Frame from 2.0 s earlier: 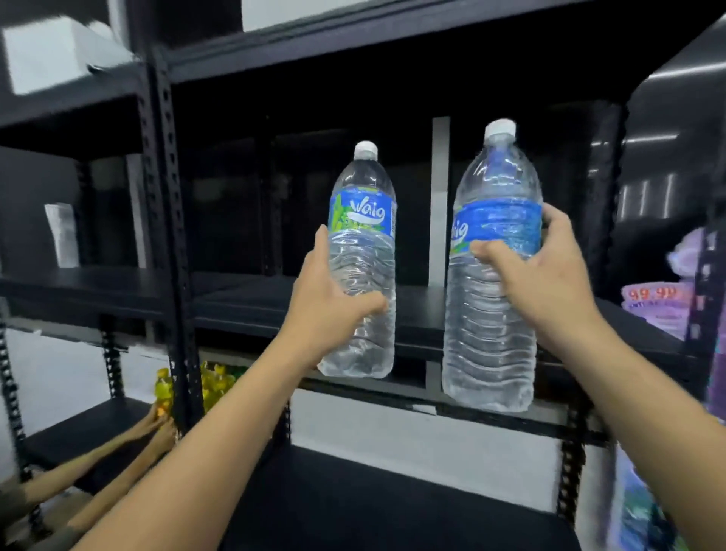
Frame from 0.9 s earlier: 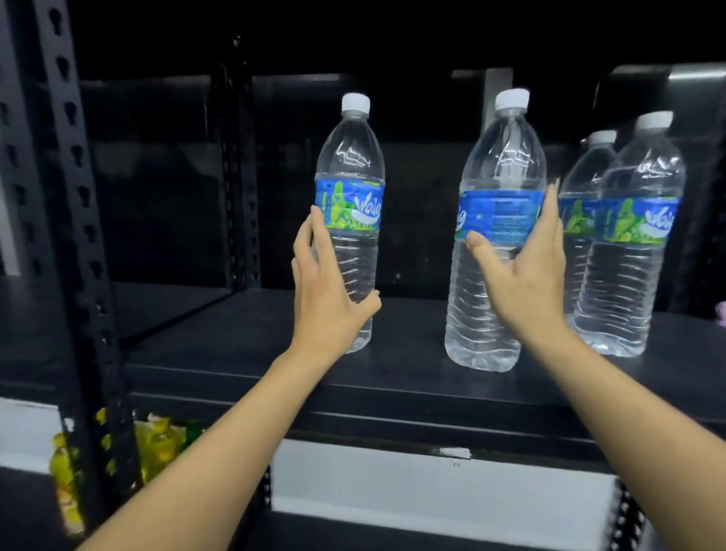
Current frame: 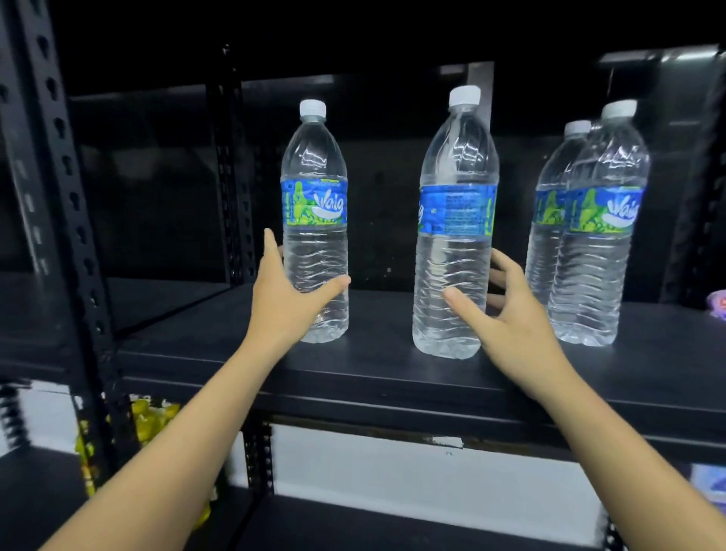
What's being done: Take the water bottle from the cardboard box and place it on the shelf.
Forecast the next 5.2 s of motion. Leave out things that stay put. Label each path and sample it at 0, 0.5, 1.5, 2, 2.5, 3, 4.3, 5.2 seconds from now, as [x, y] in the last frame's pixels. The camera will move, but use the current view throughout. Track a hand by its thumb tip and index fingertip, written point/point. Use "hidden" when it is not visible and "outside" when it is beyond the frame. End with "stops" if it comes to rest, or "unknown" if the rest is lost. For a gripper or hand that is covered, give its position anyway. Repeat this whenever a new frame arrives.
clear water bottle with blue-green label: [456, 227] [458, 227] [458, 227] [459, 229] [455, 229] [445, 228] [430, 222] [421, 222]
left hand: [350, 278]/[266, 225] [427, 264]/[417, 250] [431, 285]/[425, 272] [426, 290]/[427, 274] [436, 295]/[421, 259] [432, 287]/[416, 253] [417, 267]/[410, 251] [427, 263]/[415, 240]
right hand: [446, 292]/[480, 243] [435, 291]/[479, 253] [456, 294]/[474, 255] [445, 304]/[456, 249] [457, 303]/[453, 258] [448, 292]/[442, 259] [430, 272]/[437, 260] [439, 257]/[450, 246]

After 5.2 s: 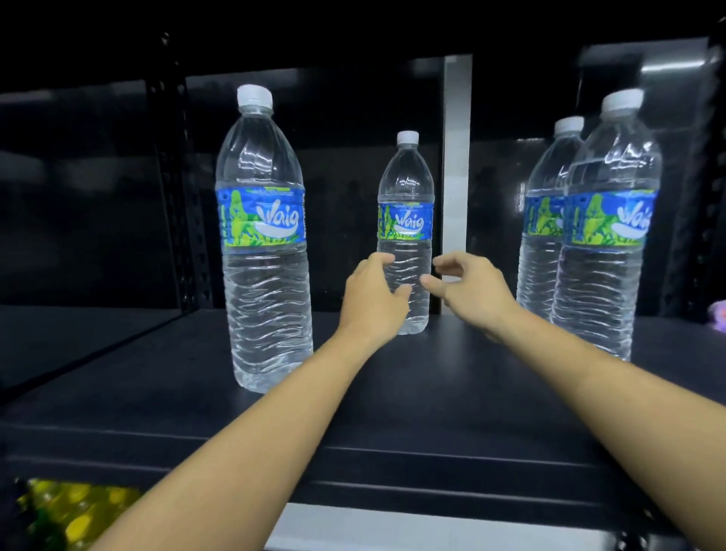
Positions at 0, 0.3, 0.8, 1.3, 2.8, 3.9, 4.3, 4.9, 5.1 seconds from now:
clear water bottle with blue-green label: [263, 244] [263, 244] [263, 244] [265, 242] [323, 242] [422, 239] [415, 237] stops
left hand: [406, 284]/[392, 256] [402, 306]/[394, 261] [253, 305]/[232, 271] [255, 312]/[234, 271] [308, 333]/[289, 270] [418, 305]/[395, 266] [409, 300]/[389, 265] [405, 300]/[400, 288] [410, 301]/[393, 275]
right hand: [420, 276]/[431, 262] [411, 293]/[418, 278] [282, 305]/[311, 280] [275, 312]/[301, 277] [328, 335]/[364, 270] [429, 306]/[433, 276] [423, 301]/[428, 278] [421, 301]/[421, 279] [421, 300]/[421, 277]

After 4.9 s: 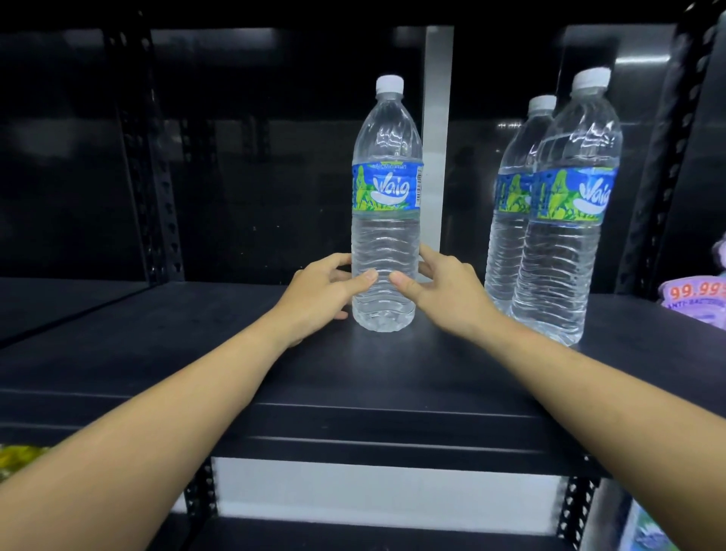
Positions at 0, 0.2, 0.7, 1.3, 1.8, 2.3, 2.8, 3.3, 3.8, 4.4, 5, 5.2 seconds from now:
clear water bottle with blue-green label: [387, 209] [387, 209] [385, 209] [398, 198] stops
left hand: [377, 271]/[374, 259] [383, 272]/[367, 247] [374, 274]/[360, 240] [421, 294]/[405, 237] outside outside outside unknown
right hand: [393, 273]/[395, 251] [393, 272]/[395, 249] [389, 274]/[391, 251] [463, 320]/[475, 294] outside outside outside outside outside outside outside outside

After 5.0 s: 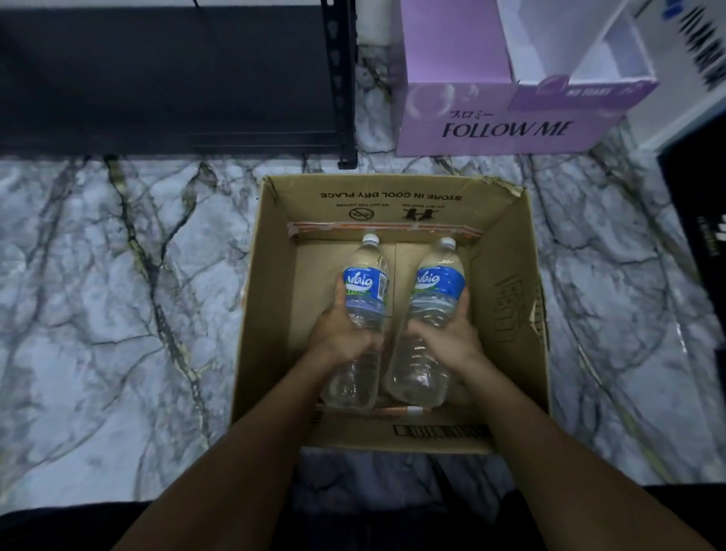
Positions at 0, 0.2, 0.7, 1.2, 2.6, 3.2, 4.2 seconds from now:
left hand: [381, 341]/[338, 272] [379, 335]/[341, 274] [371, 335]/[360, 289] unknown
right hand: [404, 328]/[465, 286] [401, 329]/[447, 292] [410, 330]/[445, 294] unknown

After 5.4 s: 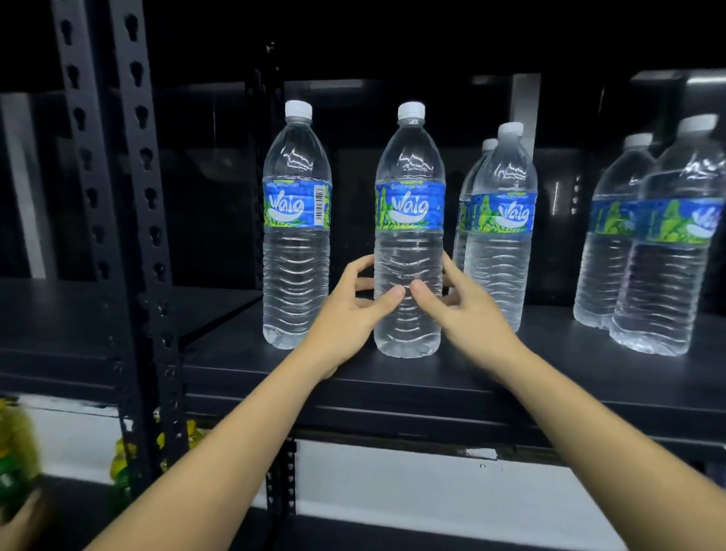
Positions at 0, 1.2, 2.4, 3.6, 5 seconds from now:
clear water bottle with blue-green label: [296, 227] [296, 227] [296, 227] [311, 227] [382, 229]
clear water bottle with blue-green label: [410, 232] [387, 228] stops
left hand: [403, 289]/[385, 256] [382, 269]/[371, 253] [393, 263]/[387, 227] [301, 280]/[295, 265] [367, 276]/[365, 265]
right hand: [407, 282]/[412, 250] [388, 281]/[387, 279] [409, 302]/[406, 281] [307, 284]/[321, 264] [374, 283]/[382, 273]

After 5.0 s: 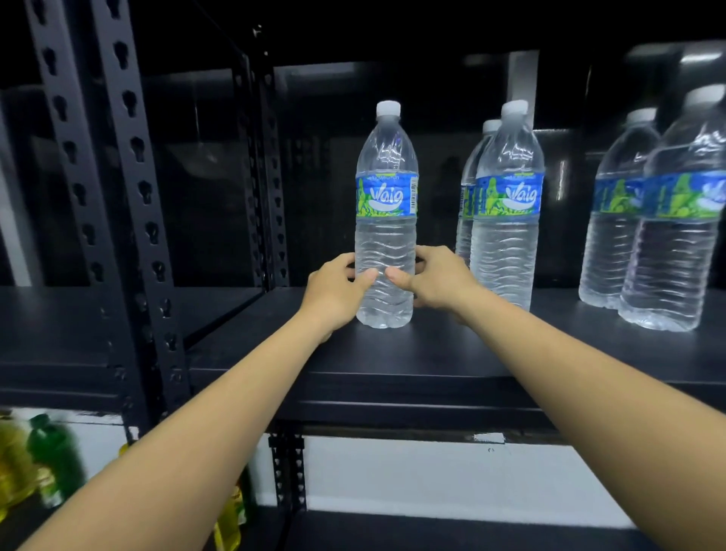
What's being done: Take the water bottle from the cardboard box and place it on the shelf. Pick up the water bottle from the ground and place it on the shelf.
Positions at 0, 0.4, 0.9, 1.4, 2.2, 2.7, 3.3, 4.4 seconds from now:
left hand: [374, 266]/[370, 255] [372, 265]/[367, 257] [373, 278]/[363, 259] [409, 313]/[384, 268] [710, 437]/[597, 369] outside outside outside
right hand: [381, 273]/[388, 263] [383, 276]/[390, 261] [383, 280]/[404, 259] [400, 298]/[413, 259] outside/[705, 403] outside outside outside

